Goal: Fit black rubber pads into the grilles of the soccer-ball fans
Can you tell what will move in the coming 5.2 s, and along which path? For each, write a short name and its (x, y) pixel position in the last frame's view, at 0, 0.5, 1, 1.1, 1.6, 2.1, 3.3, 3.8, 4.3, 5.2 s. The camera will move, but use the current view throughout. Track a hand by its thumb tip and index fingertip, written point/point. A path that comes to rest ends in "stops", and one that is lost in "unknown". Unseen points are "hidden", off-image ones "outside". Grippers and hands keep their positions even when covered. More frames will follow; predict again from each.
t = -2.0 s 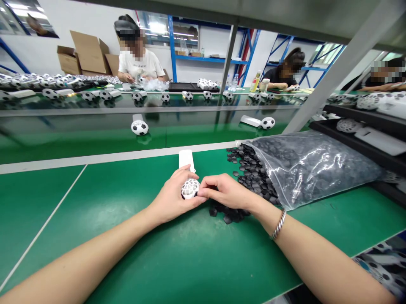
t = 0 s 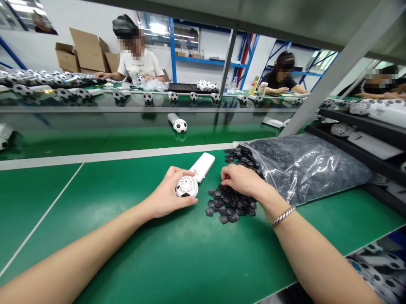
black pentagon rubber pad: (185, 194) (177, 193) stops
black pentagon rubber pad: (223, 182) (207, 183) (195, 191) (194, 191) (193, 192) (192, 192) stops
left hand: (195, 199)/(195, 177) (186, 198)/(196, 178) (191, 199)/(196, 176) (193, 198)/(196, 176) (195, 195)/(197, 176) (194, 194)/(196, 176) (191, 195)/(196, 176) stops
right hand: (224, 183)/(225, 183) (211, 186)/(203, 183) (200, 190)/(196, 193) (200, 189)/(195, 192) (199, 191)/(195, 193) (197, 189)/(194, 192) (190, 233)/(190, 163) (195, 192)/(193, 190) (195, 190)/(196, 191) (193, 188)/(195, 187)

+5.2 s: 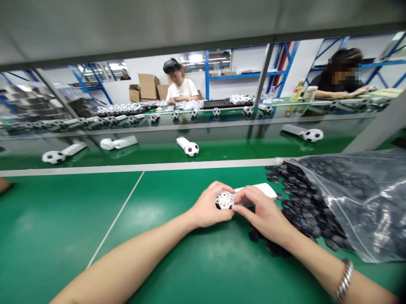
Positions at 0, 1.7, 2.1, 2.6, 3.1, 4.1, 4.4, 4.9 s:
white soccer-ball fan: (236, 198) (236, 152) stops
white soccer-ball fan: (118, 144) (144, 142) hidden hidden hidden (231, 199) (228, 200) (224, 199)
black pentagon rubber pad: hidden hidden hidden hidden hidden (267, 183) (246, 188) (233, 208)
left hand: (231, 213)/(236, 195) (144, 146)/(128, 137) unknown

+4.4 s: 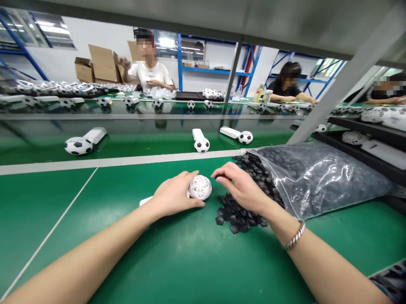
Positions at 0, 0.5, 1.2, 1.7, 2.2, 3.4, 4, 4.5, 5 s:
white soccer-ball fan: (193, 189) (195, 188) (196, 190) (197, 192) (187, 179) (189, 182) stops
black pentagon rubber pad: (214, 177) (202, 197) (202, 199) (203, 199) (186, 185) (189, 187) (189, 191) stops
black pentagon rubber pad: hidden hidden hidden hidden (220, 175) (213, 182) (202, 195) stops
left hand: (205, 204)/(200, 171) (208, 205)/(204, 171) (206, 199)/(206, 179) (196, 198)/(206, 176) (179, 181)/(201, 170) (185, 193)/(202, 171) (206, 204)/(203, 175) (206, 201)/(203, 177) (207, 201)/(204, 179)
right hand: (220, 178)/(213, 178) (206, 199)/(205, 200) (203, 199)/(202, 176) (234, 172)/(229, 171) (227, 177)/(218, 172) (216, 180)/(213, 179) (203, 195)/(207, 193) (202, 195)/(205, 177) (204, 189)/(206, 179)

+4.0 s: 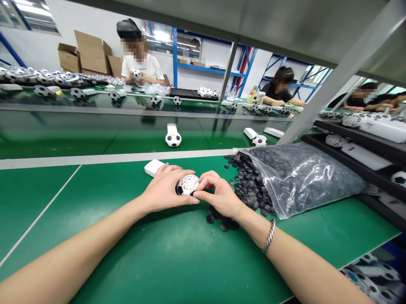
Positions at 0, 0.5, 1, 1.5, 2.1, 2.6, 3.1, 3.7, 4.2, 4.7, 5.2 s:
white soccer-ball fan: (181, 182) (181, 182) (181, 183) (178, 175) (186, 181) (187, 180) (188, 179) (190, 179) (187, 176) (190, 179) (194, 180)
black pentagon rubber pad: (193, 193) (192, 193) (191, 193) (182, 188) (179, 197) (181, 195) (179, 196) hidden hidden hidden hidden
black pentagon rubber pad: hidden hidden hidden (215, 181) (202, 182) (202, 185) (192, 198) (192, 198) (189, 192) (186, 194) (181, 192)
black pentagon rubber pad: hidden hidden hidden hidden hidden hidden hidden hidden (229, 182) (212, 180) (209, 183)
left hand: (197, 203)/(195, 174) (197, 200)/(195, 176) (198, 199)/(196, 177) (190, 198)/(190, 171) (190, 207)/(200, 181) (192, 206)/(199, 178) (195, 205)/(202, 182) (193, 202)/(202, 186) (193, 200)/(193, 176) (194, 203)/(196, 178) (193, 199)/(195, 177)
right hand: (194, 194)/(198, 192) (193, 194)/(196, 176) (195, 188)/(198, 178) (216, 183)/(217, 183) (206, 183)/(200, 181) (205, 184)/(202, 185) (195, 198)/(196, 197) (191, 198)/(202, 188) (231, 183)/(230, 182) (216, 181)/(214, 183) (213, 186)/(211, 187)

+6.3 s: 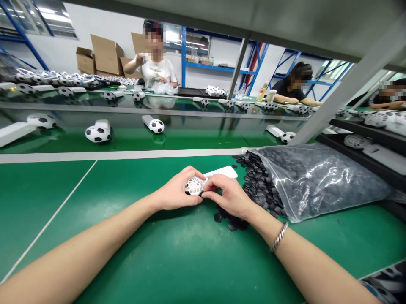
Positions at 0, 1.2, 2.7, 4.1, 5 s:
white soccer-ball fan: (204, 182) (199, 175) (191, 168) (193, 170) (192, 171)
black pentagon rubber pad: (201, 194) (192, 181) hidden hidden hidden
left hand: (201, 198)/(206, 183) (189, 190)/(193, 162) (181, 159)/(184, 160) (203, 191)/(198, 179) (205, 191)/(200, 177)
right hand: (204, 193)/(207, 194) (219, 174)/(219, 168) (213, 182)/(211, 170) (203, 197)/(199, 190) (202, 197)/(199, 189)

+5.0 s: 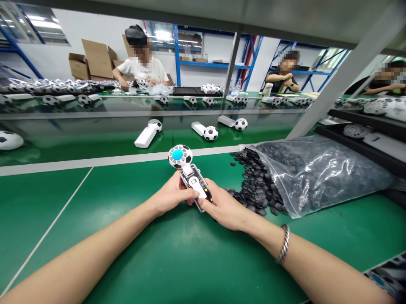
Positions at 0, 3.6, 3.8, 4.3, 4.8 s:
white soccer-ball fan: (188, 173) (198, 130) stops
white soccer-ball fan: hidden hidden (172, 188) (182, 192) (182, 196)
black pentagon rubber pad: hidden hidden (209, 180) (201, 183) (193, 203)
right hand: (200, 198)/(196, 191) (211, 181)/(204, 177) (212, 179)/(207, 179) (206, 184)/(202, 184) (198, 202)/(196, 202)

